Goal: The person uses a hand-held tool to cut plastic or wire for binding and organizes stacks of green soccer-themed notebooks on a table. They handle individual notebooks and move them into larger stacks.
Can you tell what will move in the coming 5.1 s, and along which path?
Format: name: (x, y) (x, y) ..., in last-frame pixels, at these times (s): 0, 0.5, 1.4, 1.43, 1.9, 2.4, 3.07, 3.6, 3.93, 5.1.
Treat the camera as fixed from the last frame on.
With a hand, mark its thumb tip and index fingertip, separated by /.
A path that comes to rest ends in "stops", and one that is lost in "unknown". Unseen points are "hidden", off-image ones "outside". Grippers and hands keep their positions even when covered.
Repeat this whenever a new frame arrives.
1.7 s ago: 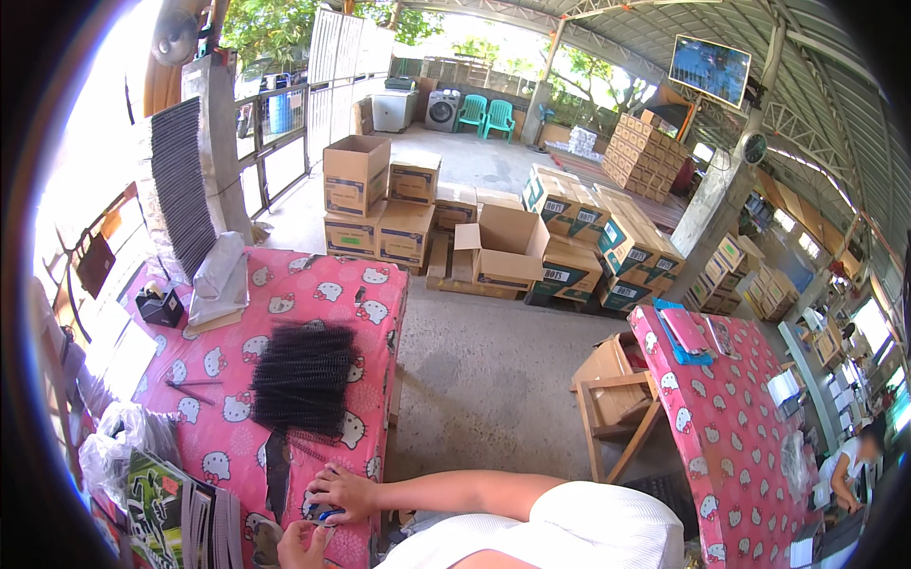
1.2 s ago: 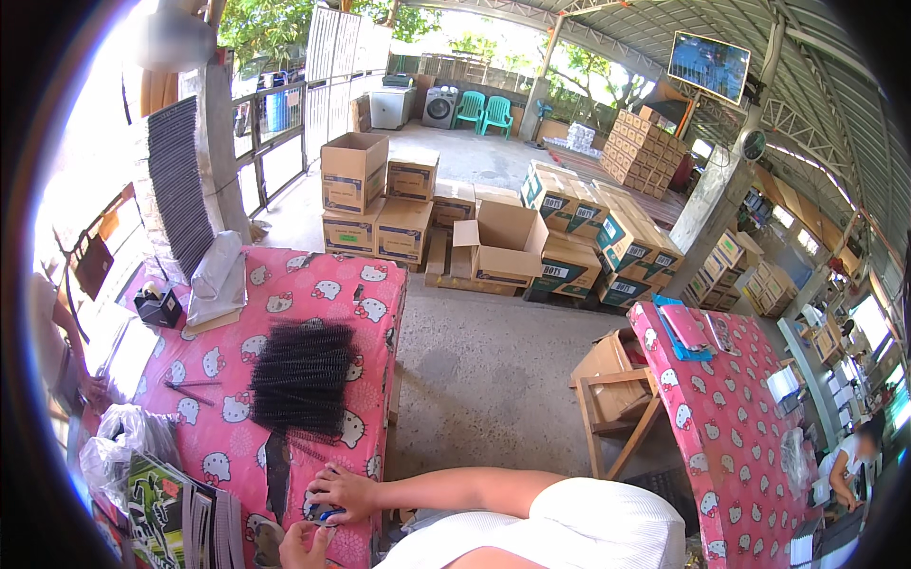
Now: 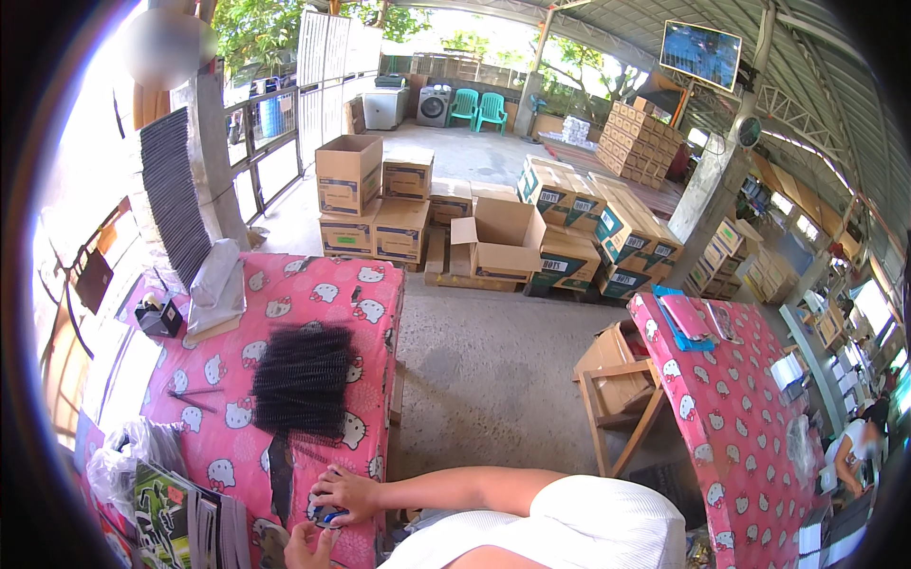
blue-handled cutting pliers: (329, 515) (329, 516) (321, 513) (318, 516) (325, 519) (322, 521) (306, 514) stops
green soccer notebook: (164, 515) (164, 515) (164, 515) (164, 515) (164, 515) (164, 515) (164, 515) (165, 529) (163, 512) (258, 566)
left hand: (328, 530)/(311, 522) (326, 532)/(313, 524) (338, 522)/(321, 516) (337, 523)/(320, 518) (322, 512)/(312, 507) (281, 511)/(276, 509) (309, 508)/(299, 510) (306, 495)/(296, 497) (291, 490)/(282, 491) outside
right hand: (337, 524)/(315, 500) (337, 524)/(314, 500) (342, 511)/(320, 491) (342, 512)/(319, 493) (342, 507)/(320, 489) (341, 507)/(319, 489) (188, 464)/(177, 445) (155, 466)/(170, 464) (158, 439)/(165, 434) (295, 531)/(276, 526)

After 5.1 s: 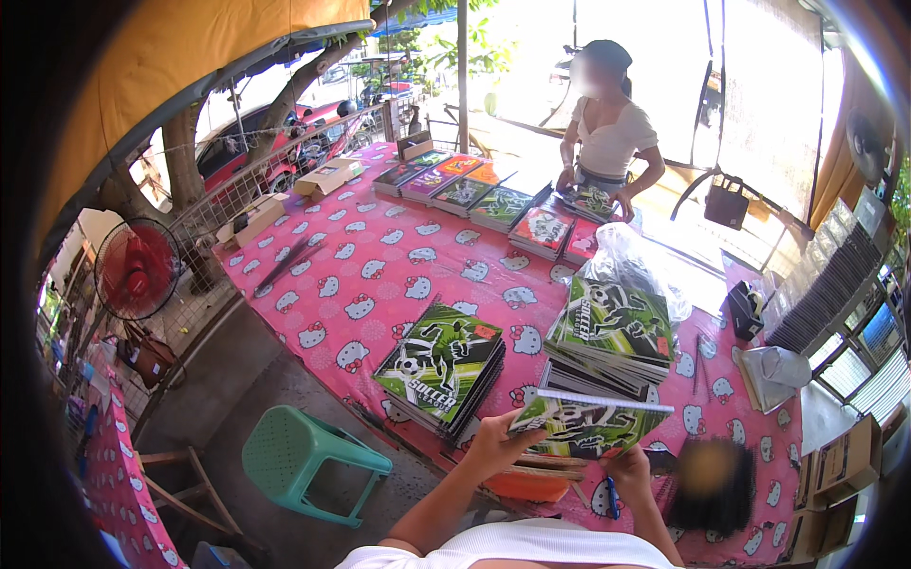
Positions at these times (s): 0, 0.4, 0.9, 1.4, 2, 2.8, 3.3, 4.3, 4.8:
green soccer notebook: (589, 425) (584, 440) (561, 463) (553, 464) (570, 460) (570, 460) (570, 460) (537, 457) (541, 457)
left hand: (543, 431)/(539, 415) (534, 444)/(532, 427) (529, 458)/(521, 423) (517, 442)/(504, 418) (623, 414)/(607, 262) outside (618, 502)/(629, 457) (591, 478)/(587, 469) (591, 479)/(589, 470)
right hand: (599, 463)/(608, 446) (583, 470)/(591, 454) (578, 478)/(579, 468) (560, 498)/(575, 469) (678, 418)/(690, 405) (673, 452)/(690, 448) (676, 448)/(687, 449) (609, 467)/(610, 460) (603, 481)/(601, 471)

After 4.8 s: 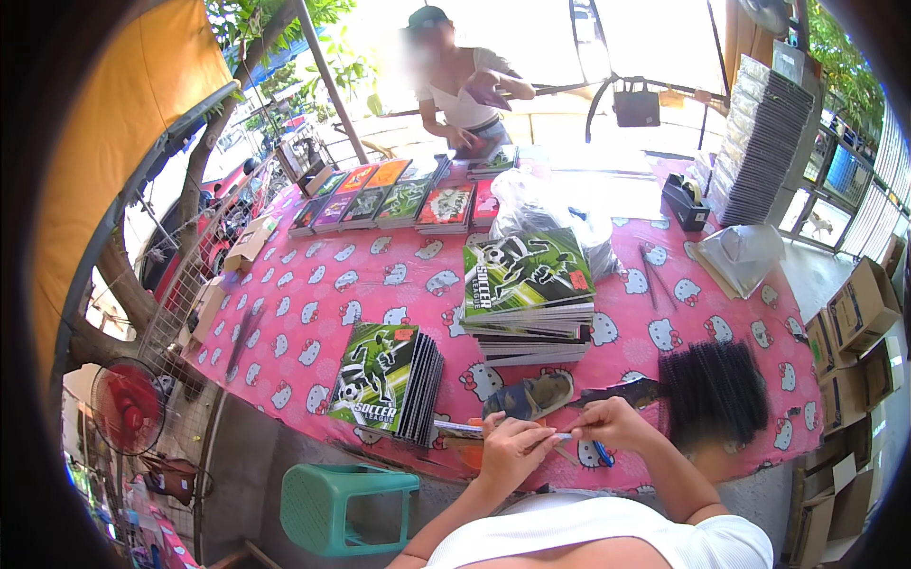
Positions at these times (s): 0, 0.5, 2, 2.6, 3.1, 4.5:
left hand: (557, 441)/(550, 433) (554, 437)/(548, 433) (546, 441)/(546, 433) (543, 439)/(536, 433) (541, 437)/(530, 426) unknown
right hand: (574, 438)/(568, 428) (575, 424)/(572, 419) (570, 441)/(578, 431) (559, 436)/(561, 424) (551, 435)/(556, 421) (570, 376)/(568, 369)

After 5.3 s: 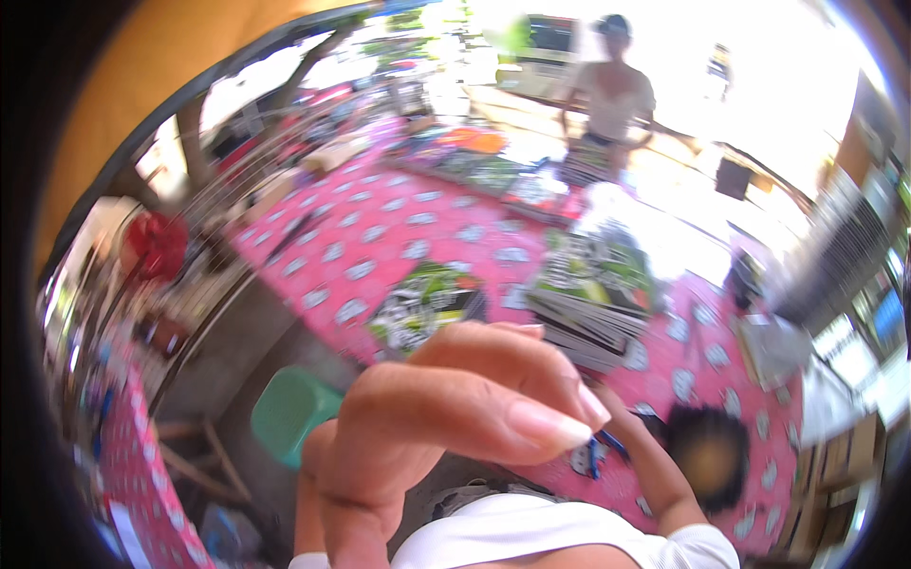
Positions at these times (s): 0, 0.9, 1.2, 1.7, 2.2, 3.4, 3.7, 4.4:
blue-handled cutting pliers: (598, 448) (598, 448) (598, 448) (598, 448) (598, 448) (598, 448) (598, 448) (549, 464)
green soccer notebook: hidden (576, 419) (576, 419) (522, 406) (526, 416) (529, 405) (530, 410) (496, 398)
small blue shoe: (552, 390) (552, 390) (568, 391) (597, 393) (604, 370) (523, 359) (567, 387) (540, 389)
black spiral binding coil: hidden hidden (597, 429) (597, 429) (590, 427) (532, 395) (534, 401) (539, 418)
left hand: outside/(579, 373) outside/(789, 492) (595, 541)/(651, 398) (551, 423)/(544, 407) (527, 412)/(512, 394) (477, 384)/(473, 365) (495, 383)/(485, 371) (519, 443)/(519, 433)
right hand: (570, 409)/(571, 395) (561, 414)/(566, 385) (590, 394)/(591, 368) (599, 415)/(591, 388) (576, 403)/(568, 375) (543, 378)/(542, 362) (580, 417)/(590, 389) (542, 480)/(554, 449)

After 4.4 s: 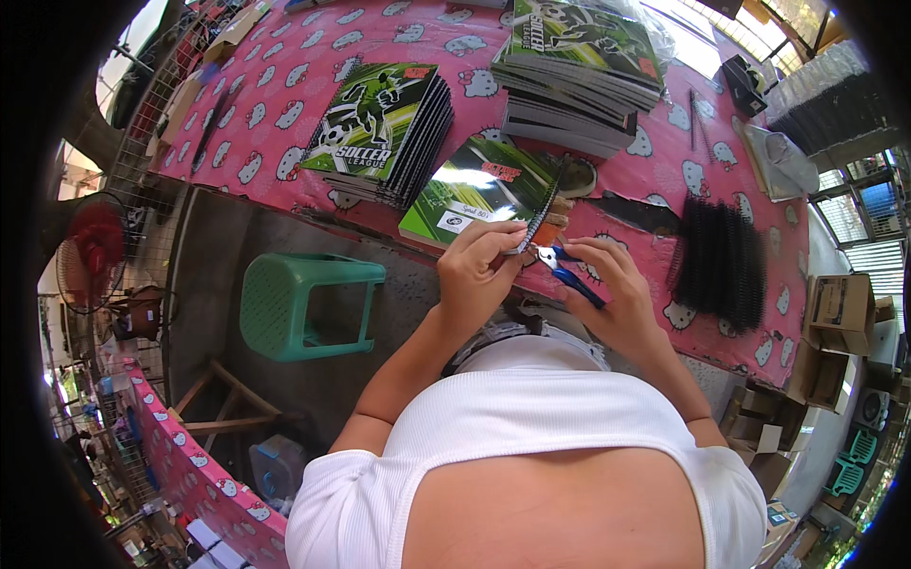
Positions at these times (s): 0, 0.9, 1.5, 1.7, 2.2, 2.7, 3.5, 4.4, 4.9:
blue-handled cutting pliers: (568, 270) (612, 275) stops
green soccer notebook: (481, 193) (436, 190) (382, 131) (384, 126) (366, 116) stops
green soccer notebook: (584, 36) (584, 36) (584, 36) (584, 36) (580, 38) (568, 170) (522, 203) (505, 198) (505, 201)
black spiral binding coil: (541, 211) (462, 180) (421, 166) (422, 162) hidden hidden hidden hidden hidden
left hand: (523, 247)/(521, 234) (485, 199)/(473, 180) (278, 174)/(313, 151) (278, 160)/(310, 150) (379, 118)/(378, 105) (487, 166)/(489, 142) (497, 202)/(420, 165) (594, 222)/(590, 207) (592, 223)/(583, 214)
right hand: (562, 292)/(570, 249) (527, 191)/(494, 165) (425, 87)/(425, 68) (421, 78)/(430, 56) (549, 73)/(546, 61) (591, 215)/(599, 196) (671, 212)/(692, 195) (608, 217)/(607, 204) (600, 217)/(598, 203)

